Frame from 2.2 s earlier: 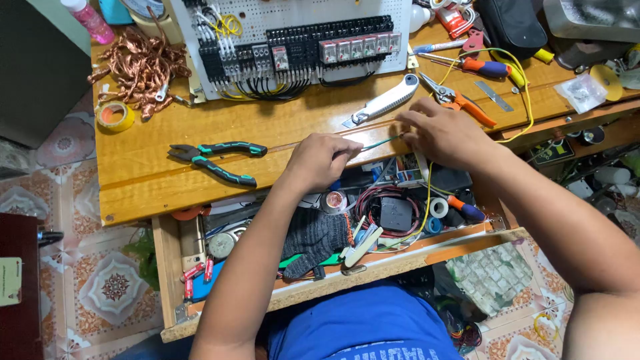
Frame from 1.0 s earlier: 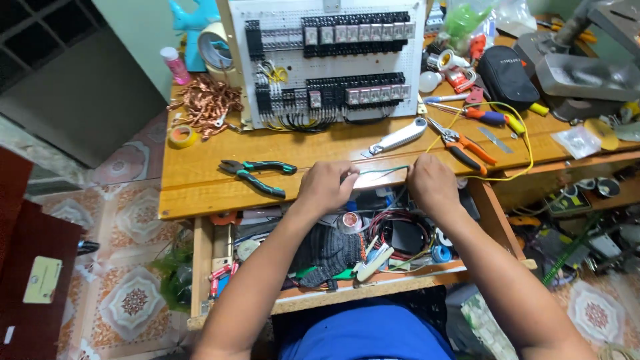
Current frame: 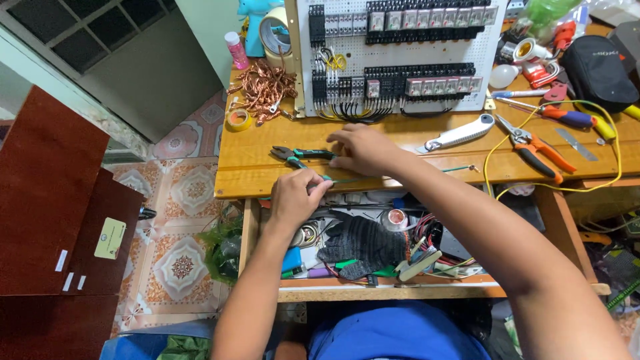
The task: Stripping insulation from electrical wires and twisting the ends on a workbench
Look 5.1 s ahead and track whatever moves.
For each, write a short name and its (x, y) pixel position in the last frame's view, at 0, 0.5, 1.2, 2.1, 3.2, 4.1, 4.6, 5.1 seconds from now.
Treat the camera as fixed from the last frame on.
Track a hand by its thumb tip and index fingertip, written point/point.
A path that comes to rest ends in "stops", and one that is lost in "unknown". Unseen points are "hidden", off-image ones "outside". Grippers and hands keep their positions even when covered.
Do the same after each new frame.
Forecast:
green insulated wire: (392, 177) (390, 173) (377, 167) (367, 169) (357, 166) (367, 173) (362, 169) (348, 171)
green and black pliers: (303, 157) (293, 130) stops
white utility knife: (459, 134) (459, 134) (459, 134) (459, 134) (459, 134) (459, 134) (449, 142) (402, 144)
left hand: (330, 184)/(321, 186) (310, 176)/(301, 177) (299, 170)/(294, 170) (296, 165)/(292, 167) (297, 168)/(291, 170) (297, 175)/(293, 175) (269, 170)/(271, 169) (257, 171)/(270, 175)
right hand: (333, 164)/(329, 144) (319, 131)/(323, 123) (406, 170)/(409, 166) (373, 170)/(383, 167) (360, 166)/(380, 171) (433, 164)/(434, 166) (447, 157)/(439, 133) (400, 153)/(380, 131)

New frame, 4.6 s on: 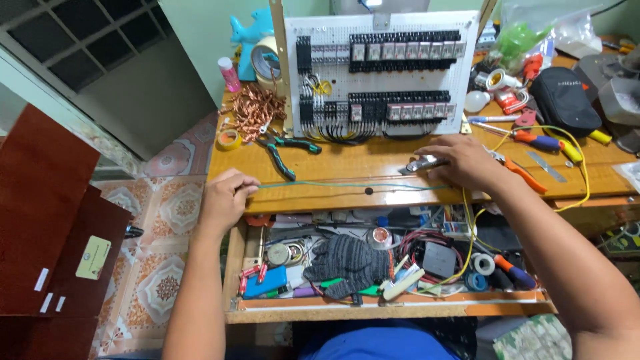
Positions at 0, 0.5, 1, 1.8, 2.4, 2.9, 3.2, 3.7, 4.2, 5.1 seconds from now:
green insulated wire: (347, 186) (334, 188) (386, 190) (372, 189) (367, 192) (367, 191) (363, 192) (352, 194) (344, 191) (340, 194)
white utility knife: (430, 161) (380, 162) (295, 185) (303, 191) (300, 198) hidden hidden hidden (318, 192) (319, 195)
left hand: (257, 186)/(258, 185) (245, 187)/(258, 191) (241, 194)/(256, 197) (238, 187)/(254, 193) (241, 186)/(252, 193) (242, 192)/(254, 198) (240, 193)/(254, 198) (243, 195)/(250, 196) (228, 195)/(237, 203) (249, 195)/(249, 199)
right hand: (428, 176)/(420, 152) (383, 171)/(364, 150) (296, 189)/(290, 181) (303, 197)/(295, 186) (301, 206)/(296, 196) (271, 191)/(269, 190) (267, 195)/(266, 194) (265, 196)/(265, 196) stops

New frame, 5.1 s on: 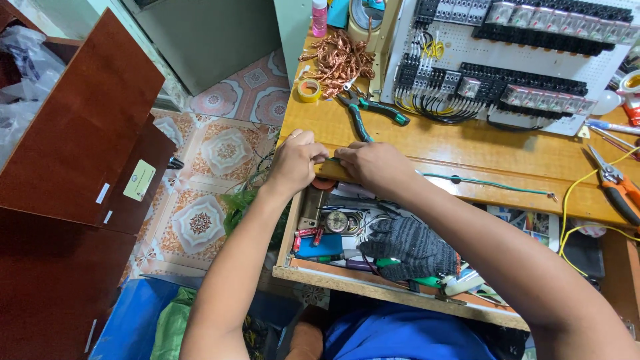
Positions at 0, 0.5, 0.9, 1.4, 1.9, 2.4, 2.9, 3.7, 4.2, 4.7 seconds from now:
right hand: (346, 163)/(341, 160) (346, 166)/(345, 164) (350, 162)/(349, 163) (351, 164)/(352, 163) (347, 174)/(348, 162) (344, 160)/(349, 163) (343, 165)/(350, 169) (346, 163)/(356, 170) stops

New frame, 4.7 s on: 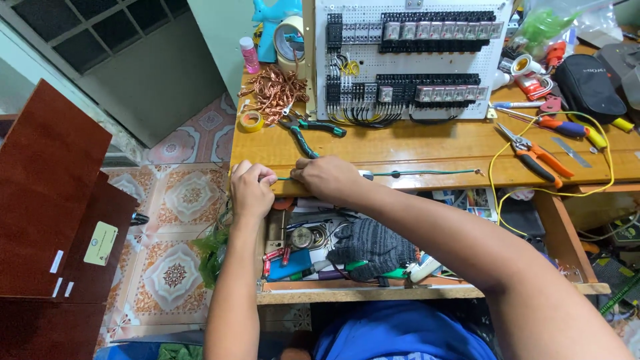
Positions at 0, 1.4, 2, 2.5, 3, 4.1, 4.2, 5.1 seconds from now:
green insulated wire: (380, 174) (384, 174) (389, 173) (401, 172) (406, 172) (415, 171) (415, 172) (420, 171)
white utility knife: (364, 174) (372, 173) (382, 173) (389, 173) (393, 169) (400, 166) (401, 165) (406, 165)
right hand: (303, 176)/(305, 182) (312, 175)/(317, 181) (316, 178)/(323, 182) (324, 177)/(328, 182) (330, 176)/(335, 180) (332, 175)/(332, 176) (333, 176)/(332, 176) (339, 172)/(344, 176)

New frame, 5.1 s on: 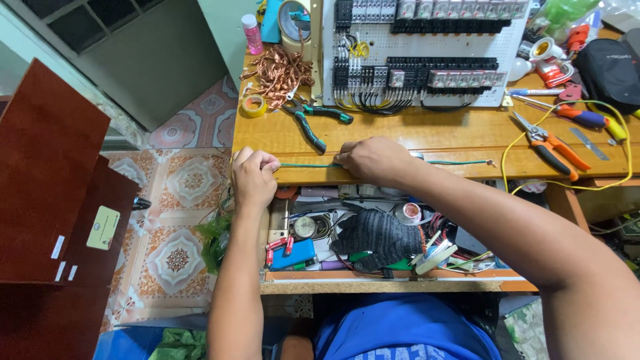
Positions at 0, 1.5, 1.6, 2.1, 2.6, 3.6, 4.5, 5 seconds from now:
left hand: (277, 161)/(273, 167) (300, 168)/(292, 168) (301, 166)/(290, 166) (310, 165)/(298, 164) (319, 160)/(298, 165) stops

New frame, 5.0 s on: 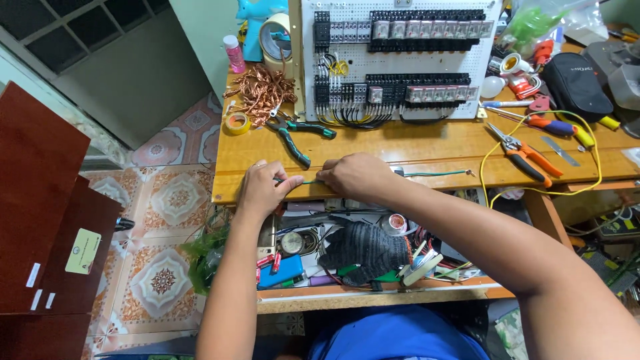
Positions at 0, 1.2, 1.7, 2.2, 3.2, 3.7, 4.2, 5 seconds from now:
green insulated wire: (408, 175) (407, 175) (411, 175) (413, 175) (332, 181) (333, 182) (336, 182) (339, 182)
white utility knife: (397, 171) (398, 171) (403, 176) (405, 177) (418, 177) (419, 177) (422, 181) (425, 179)
right hand: (328, 183)/(328, 183) (332, 183)/(330, 184) (337, 182)/(332, 183) (340, 182)/(335, 183) (355, 183)/(347, 183) (355, 183)/(352, 186) (358, 183)/(350, 183) (360, 185)/(350, 183)

